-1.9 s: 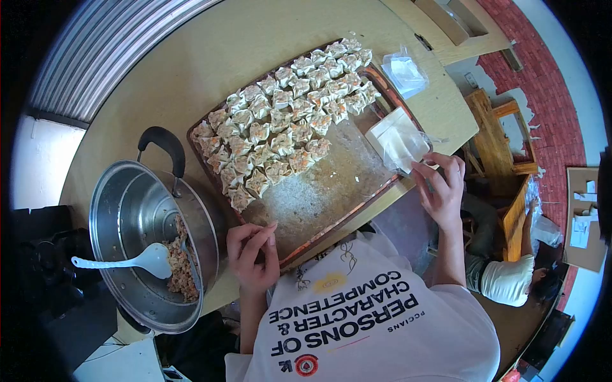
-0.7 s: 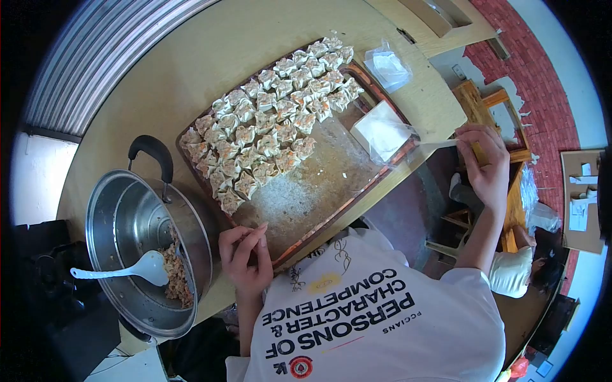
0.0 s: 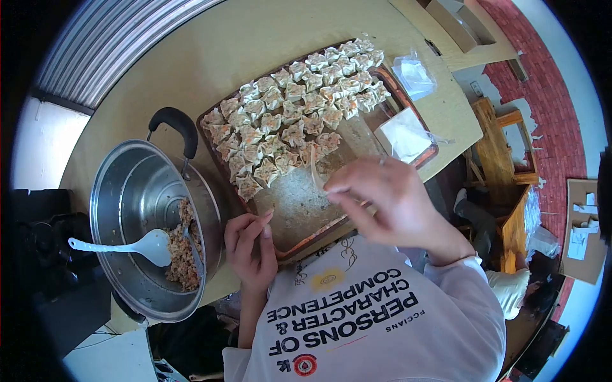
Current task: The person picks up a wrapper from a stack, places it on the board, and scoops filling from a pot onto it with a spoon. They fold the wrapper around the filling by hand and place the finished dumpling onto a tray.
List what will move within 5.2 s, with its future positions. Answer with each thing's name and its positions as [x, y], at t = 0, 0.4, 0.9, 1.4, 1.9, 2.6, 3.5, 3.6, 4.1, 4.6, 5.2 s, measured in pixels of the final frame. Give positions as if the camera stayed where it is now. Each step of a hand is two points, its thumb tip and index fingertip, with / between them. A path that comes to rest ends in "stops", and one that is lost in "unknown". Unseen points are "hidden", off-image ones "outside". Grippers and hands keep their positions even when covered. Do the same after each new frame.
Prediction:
square dumpling wrapper: [315, 172] [303, 197] stops
metal spoon: [194, 250] [194, 250] [194, 250] [184, 236] [174, 223] [169, 214] [150, 189] [152, 187] [171, 205] [164, 196] [173, 210]
left hand: [264, 227]/[267, 213] [270, 224]/[272, 210] [279, 226]/[282, 211] [281, 227]/[277, 213] [286, 229]/[281, 212] [288, 228]/[284, 214] stops
right hand: [337, 196]/[336, 190] [333, 211]/[332, 197] [331, 214]/[331, 191] [188, 255]/[179, 257] [195, 224]/[192, 212] [166, 198]/[166, 188] [148, 159]/[151, 156] [151, 156]/[151, 159] [168, 173]/[175, 173] [153, 183]/[153, 174] [162, 194]/[165, 183]

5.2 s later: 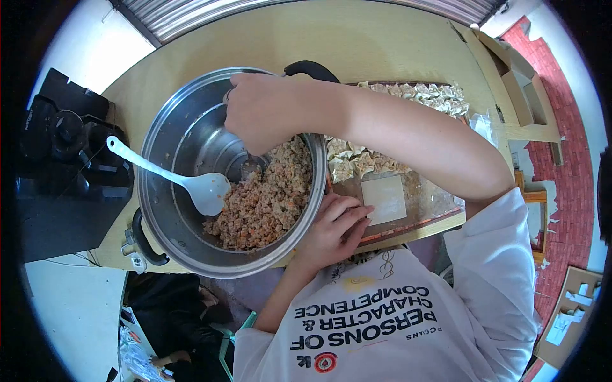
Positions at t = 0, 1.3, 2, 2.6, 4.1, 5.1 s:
metal spoon: [252, 161] [431, 188] [446, 188] [443, 192] [436, 191] [434, 200]
left hand: [365, 222]/[372, 210] [374, 213]/[397, 197] [373, 212]/[382, 193] [369, 210]/[374, 198] [363, 207]/[371, 198] [363, 209]/[370, 195]
right hand: [257, 140]/[262, 131] [451, 193]/[454, 188] [469, 198]/[472, 193] [466, 197]/[469, 196] [459, 200]/[461, 196] [459, 213]/[459, 204]

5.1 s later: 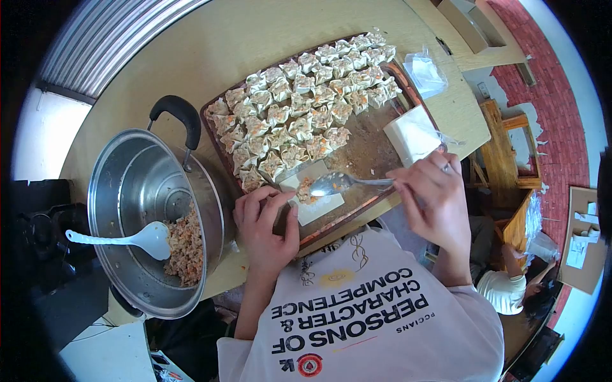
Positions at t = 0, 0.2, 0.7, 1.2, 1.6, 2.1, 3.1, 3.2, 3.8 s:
metal spoon: [362, 181] [366, 179] [357, 195] [363, 200] [355, 195] [351, 200] [358, 174] [352, 177] [353, 181]
right hand: [401, 188]/[397, 177] [399, 181]/[396, 172] [390, 199]/[386, 195] [399, 208]/[389, 198] [383, 201]/[379, 194] [386, 211]/[377, 200] [392, 177]/[388, 170] [385, 178]/[381, 171] [384, 181]/[378, 175]

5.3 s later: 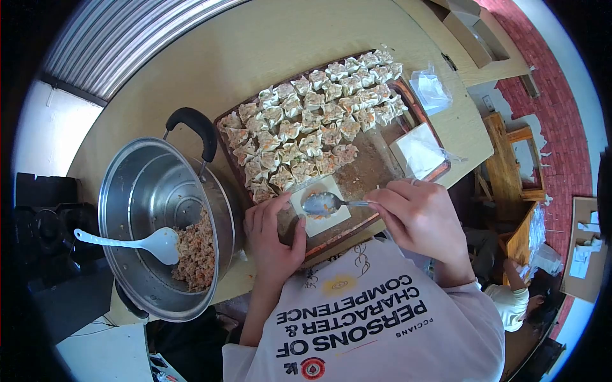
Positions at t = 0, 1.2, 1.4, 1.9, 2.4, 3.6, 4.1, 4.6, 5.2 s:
metal spoon: [353, 203] [369, 190] [367, 197] [373, 204] [371, 194] [362, 190] [372, 193] [368, 187] [360, 203]
right hand: [379, 206]/[377, 201] [400, 193]/[399, 188] [393, 199]/[393, 193] [407, 207]/[408, 200] [400, 192]/[402, 186] [390, 186]/[389, 184] [399, 189]/[398, 186] [393, 187]/[395, 182] [386, 203]/[388, 198]

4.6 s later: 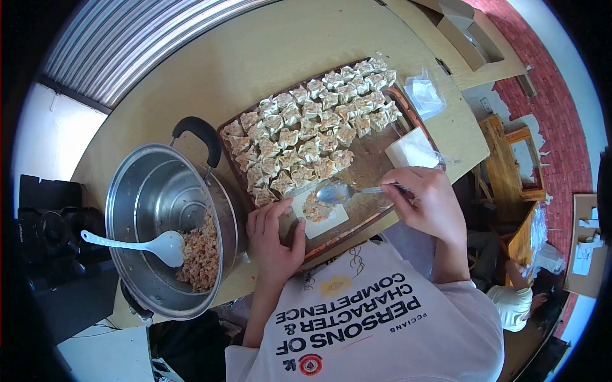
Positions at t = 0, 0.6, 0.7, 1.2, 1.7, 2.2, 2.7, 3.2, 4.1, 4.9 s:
metal spoon: [363, 190] [355, 205] [354, 206] [353, 208] [360, 207] [360, 205] [367, 196] [363, 191] [365, 196] [367, 193]
right hand: [388, 189]/[389, 185] [380, 204]/[381, 199] [376, 206]/[377, 201] [373, 207]/[374, 203] [384, 205]/[387, 202] [387, 203]/[386, 200] [390, 194]/[390, 190] [388, 186]/[389, 183] [394, 192]/[391, 190] [397, 194]/[396, 188]

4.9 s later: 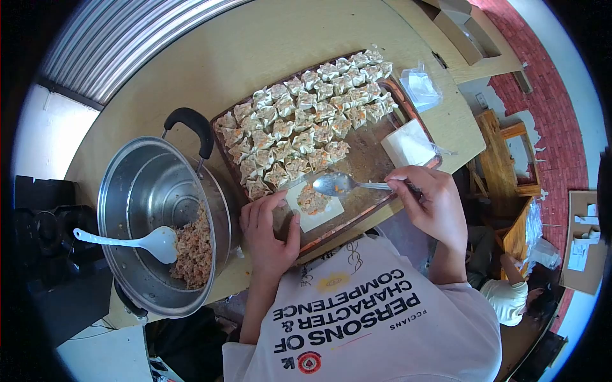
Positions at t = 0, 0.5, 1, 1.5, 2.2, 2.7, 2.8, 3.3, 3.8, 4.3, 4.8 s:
metal spoon: [363, 185] [353, 196] [351, 197] [187, 238] [202, 259] stops
right hand: [394, 185]/[393, 179] [379, 196]/[381, 192] [376, 197]/[376, 192] [237, 271]/[213, 257] [346, 183]/[348, 174] [328, 181]/[334, 172] [327, 181]/[334, 173] [325, 182]/[331, 174] [326, 195]/[321, 191] [337, 210]/[318, 201] [343, 212]/[329, 200]

